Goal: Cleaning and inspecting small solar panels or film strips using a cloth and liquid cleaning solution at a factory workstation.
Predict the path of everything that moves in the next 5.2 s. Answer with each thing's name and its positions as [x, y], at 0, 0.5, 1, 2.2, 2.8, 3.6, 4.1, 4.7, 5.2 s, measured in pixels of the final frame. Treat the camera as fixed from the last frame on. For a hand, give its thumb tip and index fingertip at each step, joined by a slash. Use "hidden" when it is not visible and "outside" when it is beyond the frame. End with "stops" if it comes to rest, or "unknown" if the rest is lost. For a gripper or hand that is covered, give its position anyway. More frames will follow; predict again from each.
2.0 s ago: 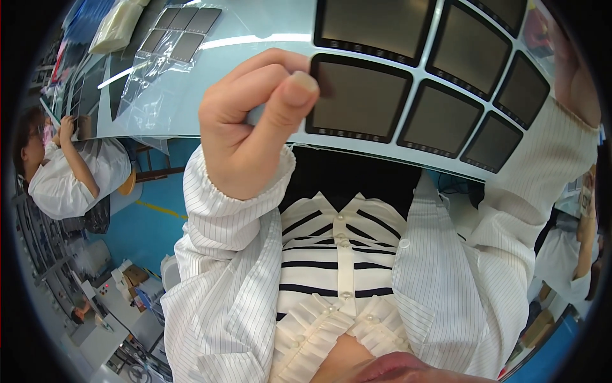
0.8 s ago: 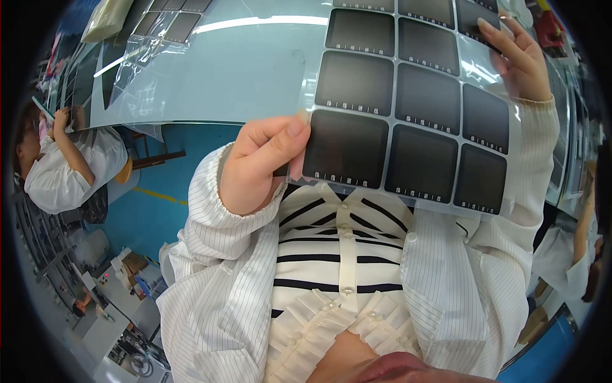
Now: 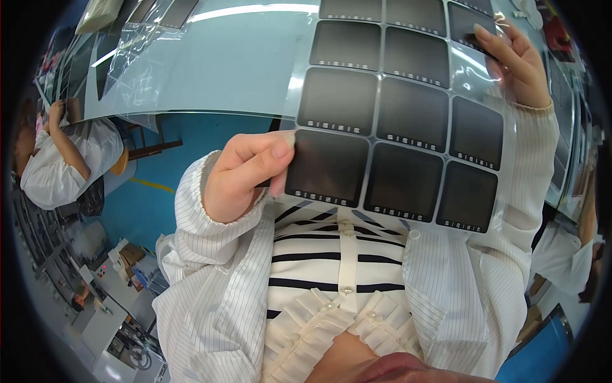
clear sheet of dark panels: [414, 62] [392, 57] [402, 78] [390, 16] [391, 11] stops
partly filled clear backing sheet: [142, 38] [142, 38] [142, 38] [142, 38] [142, 38] [140, 32] [113, 80] [116, 90] [102, 23]
small dark panel: [263, 183] hidden hidden [247, 155] hidden hidden hidden hidden hidden
small dark panel: hidden hidden hidden hidden hidden hidden [119, 10] outside [441, 23]
left hand: [283, 144]/[274, 194] [264, 146]/[269, 175] [288, 187]/[271, 201] [242, 123]/[264, 139] [121, 116]/[130, 97] [149, 29]/[135, 37] [144, 46]/[161, 35] [121, 90]/[153, 49] [105, 52]/[104, 36]
right hand: [488, 37]/[478, 18] [468, 22]/[461, 7] [476, 42]/[474, 16] outside [497, 14]/[490, 8] [477, 12]/[466, 5] [178, 43]/outside outside [452, 42]/[450, 27]

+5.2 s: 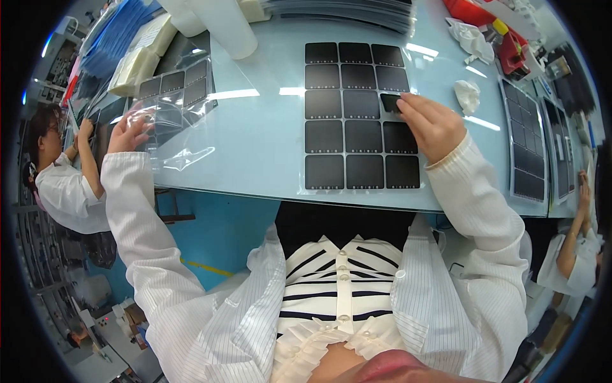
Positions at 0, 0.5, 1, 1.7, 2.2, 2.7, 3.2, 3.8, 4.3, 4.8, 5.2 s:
small dark panel: [392, 102] [392, 105] [394, 117] stops
translucent squeeze bottle: [226, 24] [226, 24] [226, 24] [233, 33] [324, 78] [295, 73] [291, 72] [279, 37] [216, 67] hidden hidden
crumpled white cloth: [467, 97] [467, 97] [467, 97] [461, 96] [408, 75] [399, 79] [399, 81] [391, 23] [310, 180] [353, 81] [339, 71]
left hand: [139, 120]/[135, 104] [135, 122]/[118, 111] [213, 24]/[159, 20] [254, 49]/[221, 22] [295, 103]/[312, 52] [273, 89]/[306, 46] [267, 79]/[302, 43] [277, 60]/[263, 11] [215, 32]/[186, 22] [287, 137]/[302, 106] [281, 126]/[287, 84]
right hand: [408, 111]/[404, 100] [403, 120]/[402, 106] [398, 141]/[405, 118] [455, 95]/[461, 85] [419, 72]/[398, 71] [411, 74]/[394, 76] [410, 76]/[393, 76] [412, 23]/[388, 19] [337, 166]/[320, 153] [359, 89]/[351, 73] [338, 76]/[330, 60]

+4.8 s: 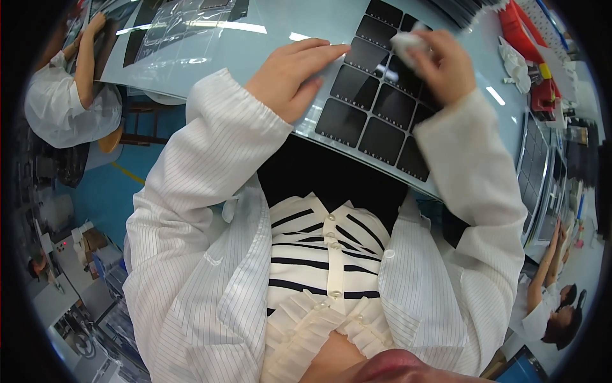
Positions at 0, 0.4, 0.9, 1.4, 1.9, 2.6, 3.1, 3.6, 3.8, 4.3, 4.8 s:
crumpled white cloth: [408, 48] [396, 33] [334, 89] [368, 45] [340, 106] [417, 107] [386, 154] [458, 72] [389, 127] [437, 58] [415, 30]
left hand: [317, 76]/[346, 50] [312, 63]/[338, 24] [300, 55]/[316, 12] [311, 61]/[335, 29] [313, 75]/[338, 42] [308, 76]/[333, 44] [304, 81]/[331, 50] [305, 98]/[340, 61] [299, 107]/[333, 67] [304, 116]/[339, 75] [302, 126]/[337, 83]
right hand: [405, 59]/[403, 42] [388, 39]/[386, 21] [354, 72]/[351, 51] [375, 62]/[378, 42] [361, 109]/[358, 86] [415, 123]/[413, 103] [413, 147]/[403, 129] [453, 82]/[450, 62] [417, 130]/[405, 111] [444, 77]/[439, 57] [409, 54]/[404, 32]

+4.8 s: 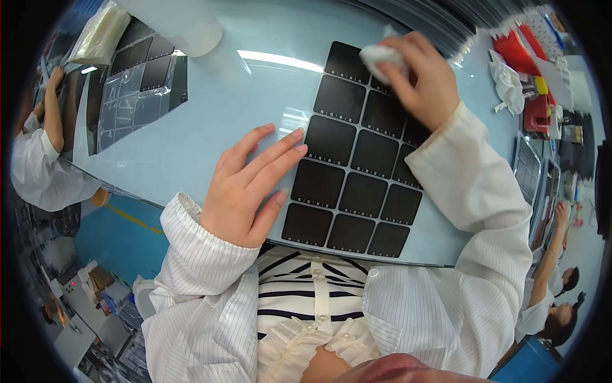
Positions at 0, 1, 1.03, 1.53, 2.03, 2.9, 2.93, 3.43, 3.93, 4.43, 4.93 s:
crumpled white cloth: [382, 60] [322, 127] [302, 166] [400, 75] [403, 112] [280, 174] [291, 166] [387, 116] [427, 63] [360, 130] [473, 125]
left hand: [271, 197]/[298, 149] [264, 173]/[276, 138] [258, 168]/[267, 137] [251, 140]/[262, 122] [246, 120]/[257, 106] [244, 120]/[254, 108] [244, 121]/[254, 109] [247, 122]/[257, 110] [246, 125]/[256, 113] [253, 130]/[263, 100] [239, 102]/[268, 82]
right hand: [377, 87]/[369, 62] [352, 130]/[346, 106] [339, 153]/[327, 130] [400, 85]/[408, 64] [400, 136]/[406, 114] [313, 164]/[308, 142] [322, 160]/[317, 137] [402, 136]/[402, 113] [419, 72]/[423, 54] [383, 137]/[385, 117] [480, 132]/[488, 111]

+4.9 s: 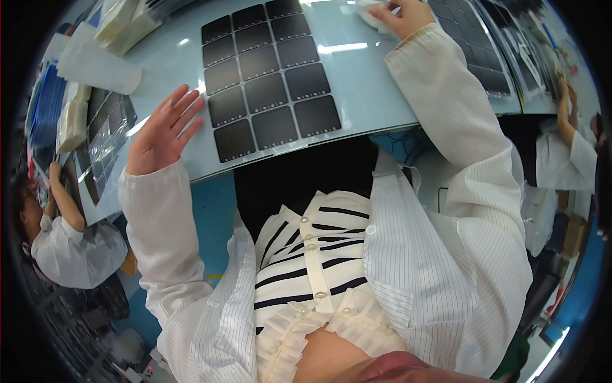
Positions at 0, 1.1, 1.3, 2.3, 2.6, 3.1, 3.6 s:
clear sheet of dark panels: [259, 65] [280, 62] [282, 62] [493, 57] [482, 54] [474, 48] [479, 68]
left hand: [161, 107]/[185, 89] [164, 106]/[187, 94] [167, 105]/[187, 93] [188, 105]/[201, 93] [188, 111]/[200, 98] [187, 116]/[200, 104] [183, 115]/[194, 102]
right hand: [378, 10]/outside [305, 157]/[315, 124] [307, 141]/[320, 106] [523, 95]/[527, 97] [515, 102]/[520, 103] [515, 101]/[522, 96] [507, 90]/[517, 94]

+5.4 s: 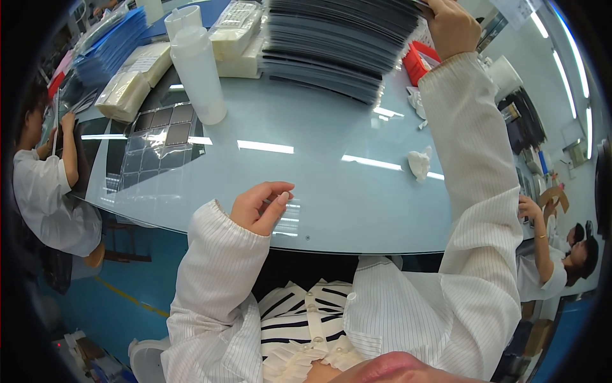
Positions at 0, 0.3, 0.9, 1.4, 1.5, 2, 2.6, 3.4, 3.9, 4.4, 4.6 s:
clear sheet of dark panels: hidden hidden hidden hidden hidden [392, 57] [315, 175] [358, 221] [365, 228] stops
left hand: [283, 197]/[290, 188] [286, 192]/[294, 185] [304, 174]/[315, 175] [304, 196]/[313, 196] [306, 198]/[314, 198] [297, 180]/[313, 164] [294, 212]/[308, 188] [297, 218]/[297, 217] [312, 234]/[307, 234] stops
right hand: [425, 4]/outside [435, 10]/[439, 6] outside outside outside [406, 35]/[406, 24] [388, 272]/[406, 212] [417, 215]/[416, 215] [424, 223]/[424, 227] stops

